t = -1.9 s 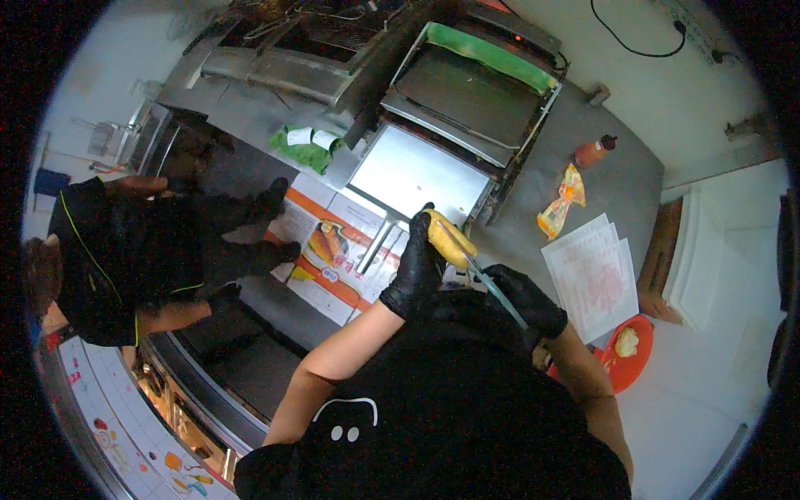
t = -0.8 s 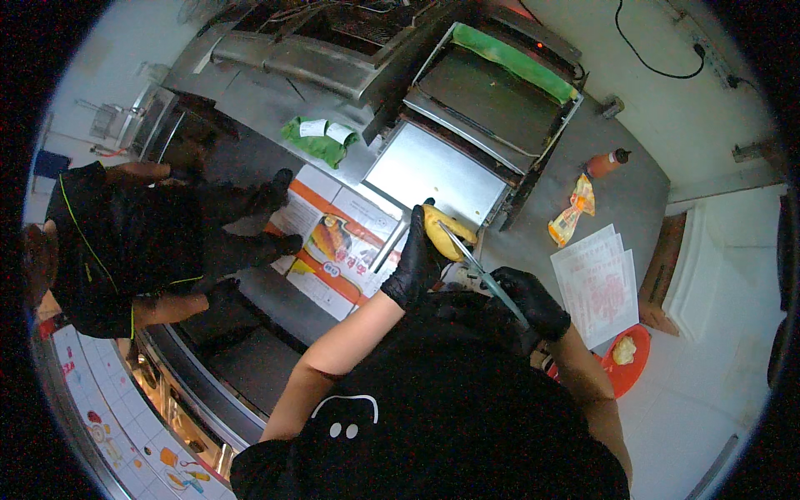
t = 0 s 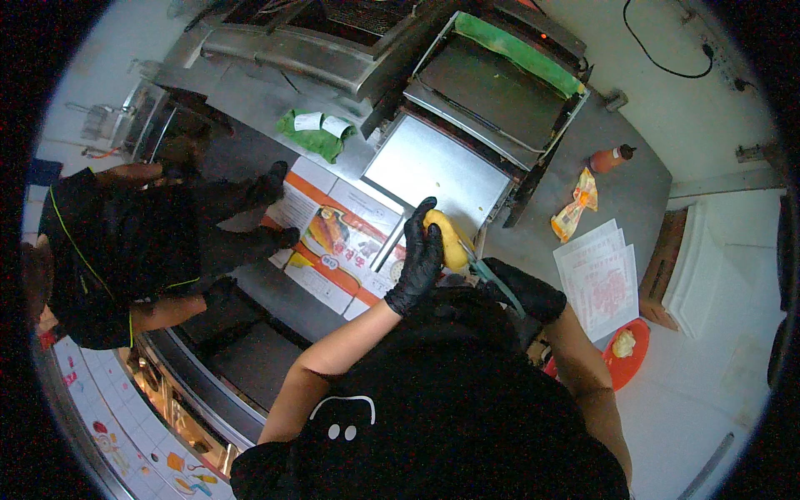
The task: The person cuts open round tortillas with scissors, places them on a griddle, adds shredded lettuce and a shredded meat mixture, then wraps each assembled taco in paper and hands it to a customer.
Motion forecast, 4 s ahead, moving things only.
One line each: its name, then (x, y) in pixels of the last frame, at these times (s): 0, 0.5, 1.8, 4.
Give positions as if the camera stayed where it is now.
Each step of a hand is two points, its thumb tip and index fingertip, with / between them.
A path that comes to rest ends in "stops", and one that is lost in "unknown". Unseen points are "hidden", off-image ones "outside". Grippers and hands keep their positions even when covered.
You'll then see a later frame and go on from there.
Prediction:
round yellow bun: (446, 240) (446, 226) (425, 190) (449, 197)
green-handled scissors: (485, 271) (486, 249) (527, 290) (534, 259)
left hand: (435, 227)/(430, 202) (456, 262)/(433, 194) (428, 216)/(434, 188) (617, 337)/(612, 329)
right hand: (486, 289)/(472, 271) (489, 251)/(479, 260) (526, 305)/(529, 297) (616, 372)/(616, 370)

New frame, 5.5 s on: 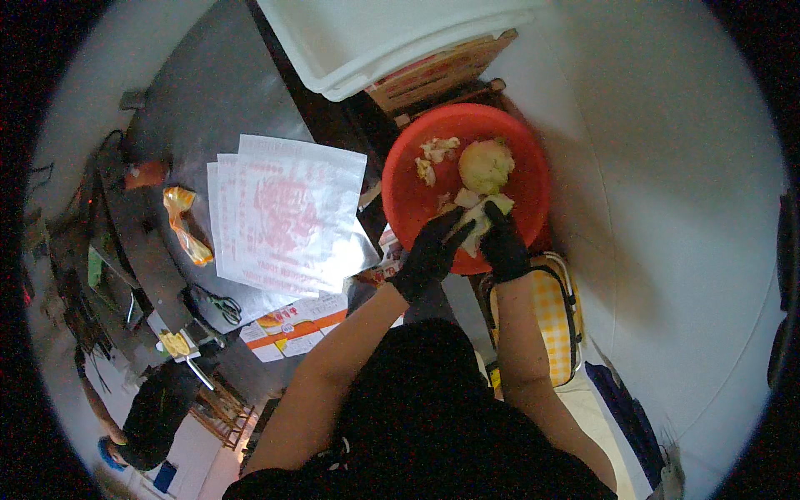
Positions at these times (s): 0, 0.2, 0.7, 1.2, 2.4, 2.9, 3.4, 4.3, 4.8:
lettuce leaf: (480, 217) (530, 212) (478, 224) (477, 234) (486, 268) (534, 229) (527, 214) (471, 286) (439, 294)
left hand: (454, 244)/(463, 217) (425, 252)/(426, 224) (454, 239)/(449, 212) (463, 253)/(467, 231) (433, 230)/(451, 231) (441, 195)/(447, 181) (483, 227)/(490, 220) (456, 298)/(447, 255) (436, 299)/(422, 261)
right hand: (487, 213)/(485, 202) (508, 209)/(512, 196) (487, 220)/(485, 208) (482, 227)/(486, 191) (498, 236)/(501, 218) (546, 221)/(545, 205) (533, 206)/(532, 192) (515, 253)/(508, 235) (465, 279)/(473, 251)

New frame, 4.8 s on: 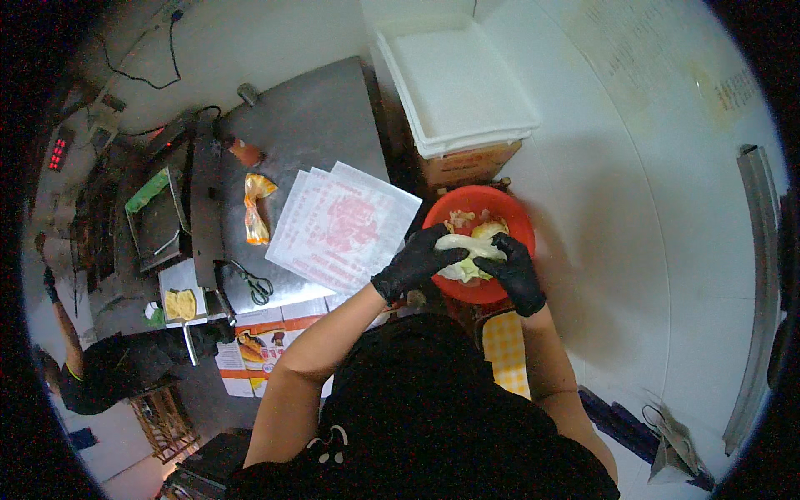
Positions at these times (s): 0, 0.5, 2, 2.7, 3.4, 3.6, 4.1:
lettuce leaf: (468, 254) (473, 247) (193, 322) (189, 303) stops
orange and white sauce bag: (256, 207) (256, 207) (256, 207) (256, 207) (295, 188) (235, 232) (188, 288)
left hand: (465, 257)/(457, 242) (454, 244)/(444, 214) (182, 318)/(189, 318) (188, 312)/(182, 306) (187, 332)/(185, 325) (184, 312)/(182, 295) (174, 291)/(182, 282)
right hand: (479, 261)/(485, 246) (485, 248)/(487, 232) (188, 314)/(189, 311) (187, 291)/(182, 282) (278, 183)/(283, 181) (221, 250)/(226, 239) (183, 308)/(184, 304)

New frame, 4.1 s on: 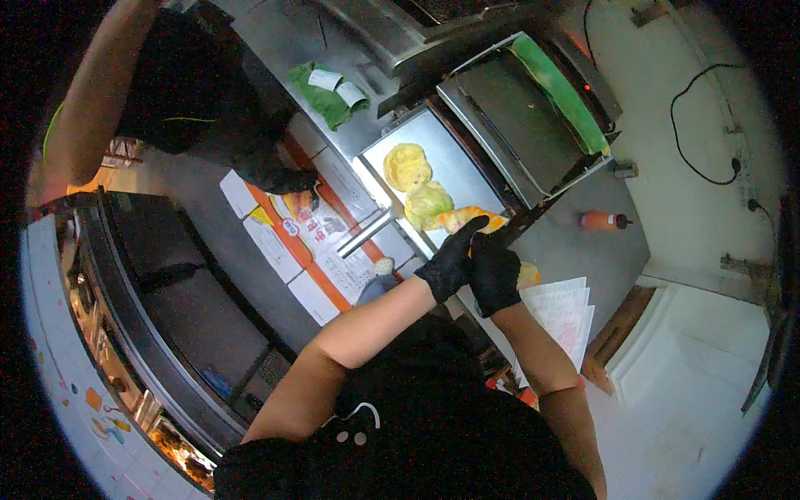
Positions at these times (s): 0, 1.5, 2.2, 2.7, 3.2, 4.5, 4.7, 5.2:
orange and white sauce bag: (479, 226) (489, 223) (496, 242) (542, 289) (495, 298) (544, 289) (550, 254) (547, 244)
left hand: (483, 221)/(497, 228) (494, 225)/(502, 216) (511, 254)/(513, 242) (481, 324)/(487, 302) (447, 330)/(450, 318) (370, 313)/(377, 310) (373, 291)/(379, 287) (381, 166)/(376, 150)
right hand: (470, 251)/(475, 247) (468, 235)/(473, 239) (496, 261)/(504, 249) (547, 292)/(541, 286) (495, 302)/(500, 289) (543, 285)/(546, 283) (551, 256)/(551, 253) (427, 251)/(426, 243)

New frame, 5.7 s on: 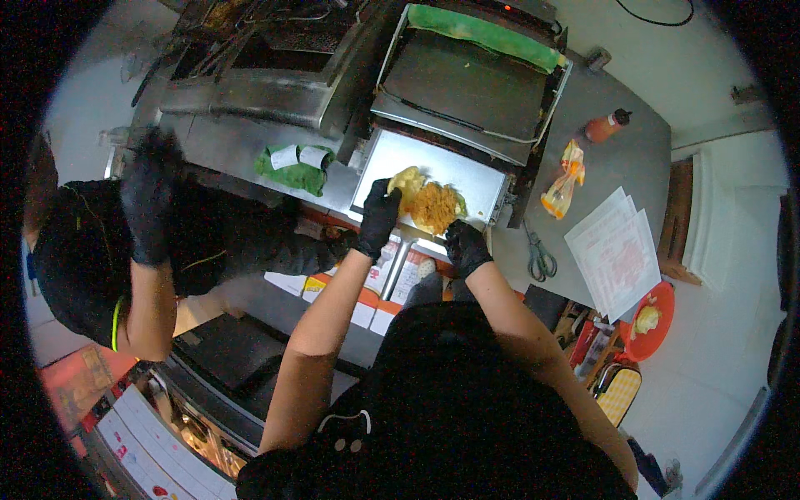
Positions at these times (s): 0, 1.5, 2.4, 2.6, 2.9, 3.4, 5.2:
round yellow bun: (416, 195) (410, 193) (428, 209) (461, 240) (580, 295) (634, 272) hidden
lettuce leaf: (458, 205) (452, 197) (452, 194) (486, 217) (595, 266) (637, 255) hidden
fried meat patty: (432, 207) (429, 201) (570, 252) (600, 266) (641, 285) (670, 260) hidden
left hand: (398, 190)/(395, 182) (387, 180)/(391, 176) (410, 229)/(411, 208) (433, 220)/(430, 189) (569, 286)/(578, 252) (625, 270)/(623, 248) (622, 267)/(622, 266)
right hand: (445, 235)/(448, 235) (432, 212)/(440, 211) (431, 215)/(444, 204) (474, 242)/(475, 222) (576, 294)/(575, 266) (630, 269)/(635, 254) (625, 261)/(624, 236)

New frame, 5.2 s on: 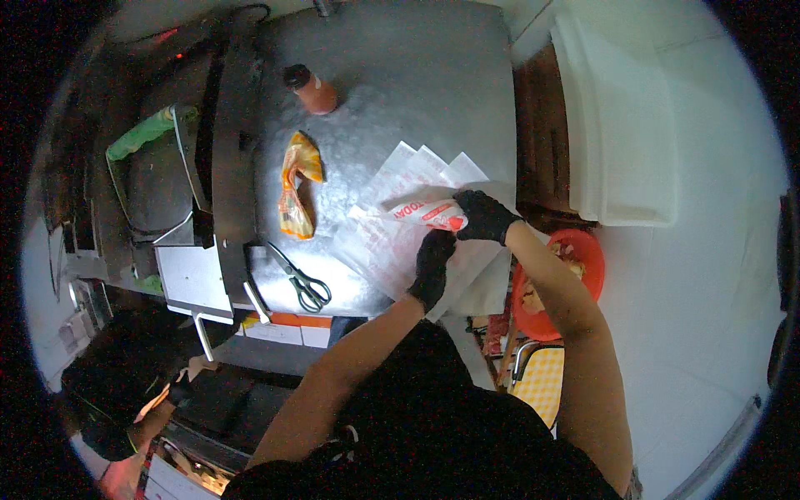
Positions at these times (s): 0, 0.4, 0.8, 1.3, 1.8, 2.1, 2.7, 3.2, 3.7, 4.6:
red-printed white wrapping paper: (438, 219) (450, 212) (338, 289) (215, 325) (187, 376) (192, 395) (210, 433) (204, 454) (197, 454) outside
left hand: (451, 248)/(451, 246) (430, 218)/(444, 210) (324, 299)/(338, 276) (214, 343)/(216, 325) (194, 412)/(195, 381) (208, 431)/(198, 398) (210, 446)/(198, 422) (201, 474)/(193, 449) (193, 463)/(195, 456) outside
right hand: (458, 235)/(454, 198) (457, 220)/(448, 205) (333, 295)/(340, 271) (245, 373)/(243, 339) (216, 394)/(209, 386) (195, 396)/(178, 384) (188, 417)/(188, 433) (199, 443)/(190, 448) (193, 450)/(198, 455) unknown

